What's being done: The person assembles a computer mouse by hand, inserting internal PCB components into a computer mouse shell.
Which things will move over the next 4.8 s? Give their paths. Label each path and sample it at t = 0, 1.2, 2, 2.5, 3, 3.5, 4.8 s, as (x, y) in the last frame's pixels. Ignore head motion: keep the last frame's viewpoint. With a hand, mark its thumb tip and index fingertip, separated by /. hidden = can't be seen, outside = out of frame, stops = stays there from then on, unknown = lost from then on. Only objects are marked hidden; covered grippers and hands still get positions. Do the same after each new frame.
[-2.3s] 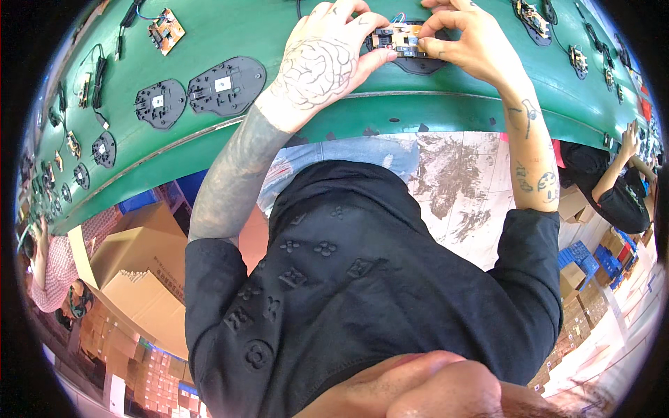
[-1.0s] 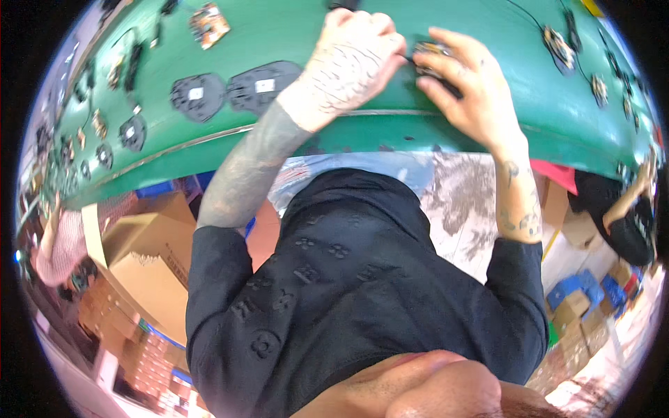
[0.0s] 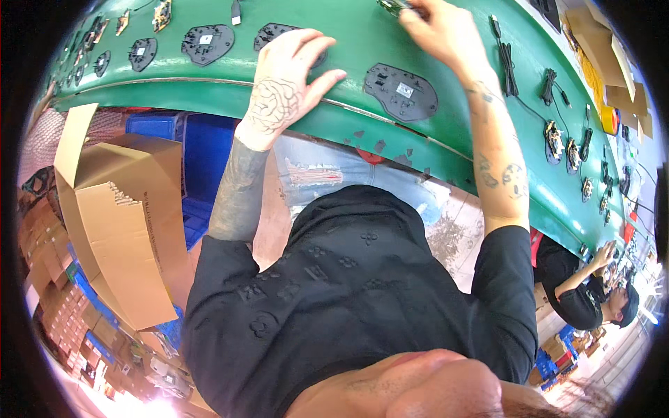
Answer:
black plastic mouse base: (401, 92) (401, 92) (450, 104) (452, 107) stops
wired mouse circuit board: (395, 6) (479, 71) (478, 67) (449, 95) (454, 100) (451, 103) (448, 103)
black plastic mouse base: (284, 44) (340, 48) stops
left hand: (343, 74)/(334, 40) (412, 76)/(402, 68) (417, 82)/(431, 79) (423, 92)/(436, 80) (431, 108)/(441, 84) (431, 110)/(439, 84) (439, 114)/(442, 90)
right hand: (409, 11)/(414, 8) (450, 70)/(457, 61) (471, 72)/(478, 60) (455, 118)/(452, 100) (464, 130)/(452, 108) (465, 129)/(450, 108) (462, 113)/(466, 106)

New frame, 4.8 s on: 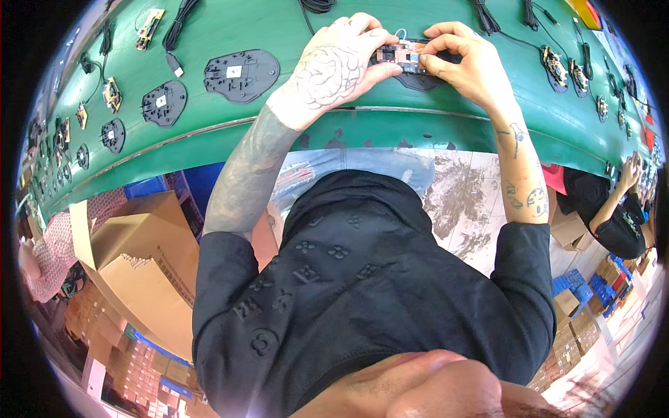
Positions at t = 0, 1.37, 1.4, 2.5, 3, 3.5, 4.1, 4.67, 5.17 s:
black plastic mouse base: (412, 64) (417, 56) (417, 57) (567, 74) stops
wired mouse circuit board: (405, 56) (412, 49) (412, 50) (572, 70) stops
black plastic mouse base: (241, 75) (241, 75) (241, 75) (241, 75) (241, 75) (241, 75) (241, 75) (241, 75) (407, 54)
wired mouse circuit board: (149, 28) (149, 28) (149, 28) (149, 28) outside outside (412, 10) (416, 8) (414, 3)
black plastic mouse base: (164, 103) (164, 103) (164, 103) (198, 88) (217, 79) stops
left hand: (397, 73)/(390, 44) (362, 56)/(371, 48) (363, 54)/(371, 48) (213, 89)/(192, 75) (281, 79)/(259, 53) (371, 62)/(342, 5) (360, 31)/(350, 22) (357, 42)/(343, 35) (360, 40)/(377, 27)
right hand: (426, 60)/(428, 50) (418, 76)/(408, 52) (419, 76)/(408, 52) outside outside outside outside/(402, 1) outside outside

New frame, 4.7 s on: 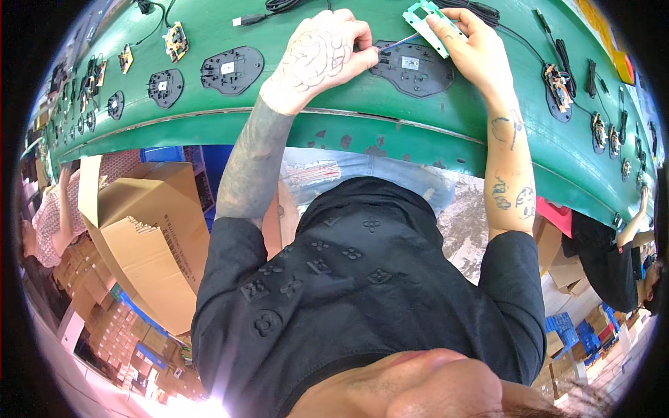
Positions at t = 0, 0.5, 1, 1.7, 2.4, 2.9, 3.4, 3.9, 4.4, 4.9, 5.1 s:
black plastic mouse base: (412, 69) (414, 68) (419, 69) (429, 72) (436, 77) (439, 76) (447, 79) (452, 80) (456, 84) (466, 65) (485, 71)
wired mouse circuit board: (433, 27) (434, 22) (444, 26) (440, 31) (431, 66) (434, 66) (443, 71) (450, 73) (454, 75) (461, 56) (482, 62)
left hand: (374, 52)/(362, 44) (377, 51)/(395, 41) (386, 51)/(403, 42) (392, 57)/(403, 43) (399, 72)/(405, 47) (418, 82)/(414, 53) (423, 82)/(417, 49) (398, 64)/(402, 58) (406, 67)/(412, 60) (388, 59)/(386, 46) (255, 43)/(250, 34)
right hand: (435, 19)/(440, 16) (449, 19)/(457, 3) (427, 68)/(430, 63) (455, 49)/(457, 28) (439, 87)/(433, 70) (459, 91)/(440, 74) (463, 80)/(459, 63) (458, 78)/(461, 66) (464, 78)/(466, 69) (466, 71)/(466, 57) (516, 57)/(521, 48)

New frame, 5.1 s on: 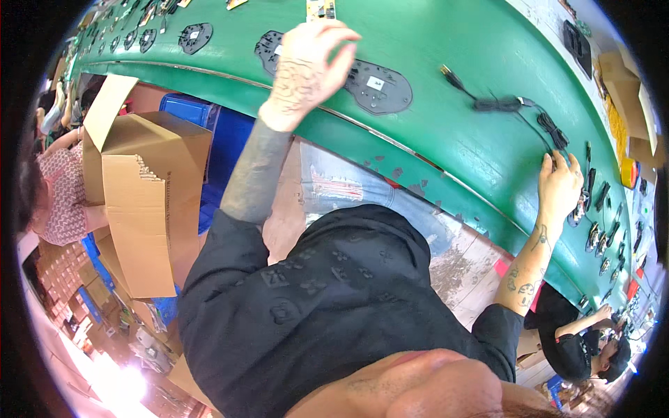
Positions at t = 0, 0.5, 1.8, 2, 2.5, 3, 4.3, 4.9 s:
black plastic mouse base: (536, 166) (566, 195) stops
wired mouse circuit board: (538, 159) (570, 192) stops
black plastic mouse base: (376, 87) (386, 90) (451, 109) (448, 110) (445, 118) (450, 120) (455, 127) (463, 135)
wired mouse circuit board: (321, 9) (319, 17) (496, 98) (500, 102) (504, 105) (484, 100) (453, 119) (463, 124)
left hand: (357, 50)/(358, 39) (374, 101)/(370, 70) (433, 99)/(424, 78) (436, 114)/(431, 86) (432, 115)/(433, 91) (423, 96)/(413, 88) (427, 101)/(447, 94) (439, 131)/(445, 108)
right hand: (547, 152)/(554, 145) (329, 32)/(332, 2) (476, 98)/(481, 80) (483, 102)/(482, 86) (487, 103)/(485, 87) (469, 93)/(477, 77) (461, 135)/(455, 122) (477, 148)/(463, 130)

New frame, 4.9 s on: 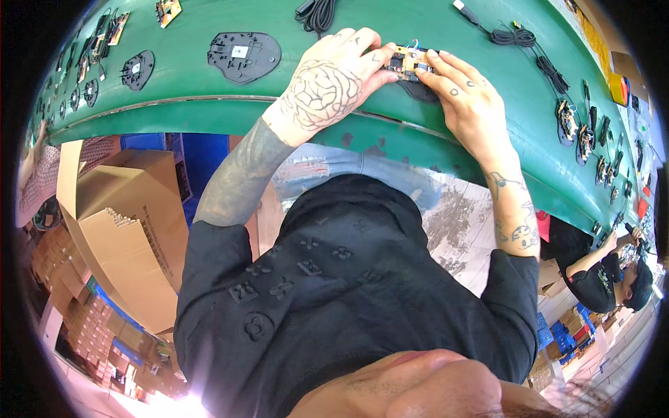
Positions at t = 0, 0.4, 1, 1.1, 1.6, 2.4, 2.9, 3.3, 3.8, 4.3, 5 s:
black plastic mouse base: (418, 75) (418, 73) (425, 74) (423, 74) (428, 77) (528, 51) (535, 71) stops
wired mouse circuit board: (411, 63) (412, 63) (421, 66) (418, 66) (425, 70) (526, 46) (536, 64) stops
black plastic mouse base: (244, 56) (244, 56) (244, 56) (244, 56) (244, 56) (244, 56) (244, 56) (261, 60) (348, 67) (365, 72) (373, 74)
wired mouse circuit board: (168, 10) (168, 10) (168, 10) (168, 10) (168, 10) (178, 7) (210, 8) (279, 3) (376, 10) (409, 13) (389, 22)
left hand: (391, 78)/(390, 50) (397, 75)/(389, 48) (385, 73)/(381, 50) (369, 68)/(367, 54) (380, 57)/(375, 52) outside outside (260, 36)/(253, 10) (337, 80)/(326, 46) (354, 70)/(357, 61) (351, 52)/(336, 38)
right hand: (444, 86)/(420, 69) (441, 83)/(420, 67) (437, 67)/(441, 58) (438, 68)/(441, 60) (440, 70)/(442, 61) (515, 42)/(520, 36) (286, 22)/outside outside (403, 15)/outside (418, 16)/outside (405, 25)/outside

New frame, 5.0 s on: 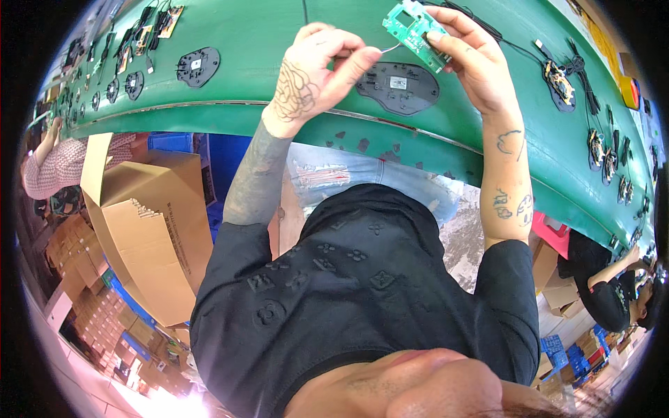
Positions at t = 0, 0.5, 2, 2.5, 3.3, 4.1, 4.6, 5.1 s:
black plastic mouse base: (398, 88) (398, 88) (418, 92) (424, 95) stops
wired mouse circuit board: (418, 36) (413, 47) (406, 82) (414, 86) (422, 87) (417, 88) (419, 91) (422, 90)
left hand: (380, 66)/(364, 51) (372, 75)/(358, 71) (384, 100)/(397, 71) (390, 111)/(402, 77) (395, 114)/(406, 80) (408, 107)/(405, 79) (406, 101)/(409, 72) (410, 107)/(410, 78)
right hand: (430, 39)/(418, 14) (423, 46)/(418, 30) (438, 117)/(417, 95) (447, 124)/(428, 104) (453, 128)/(432, 108) (450, 119)/(429, 102) (443, 96)/(444, 85) (443, 98)/(444, 91)

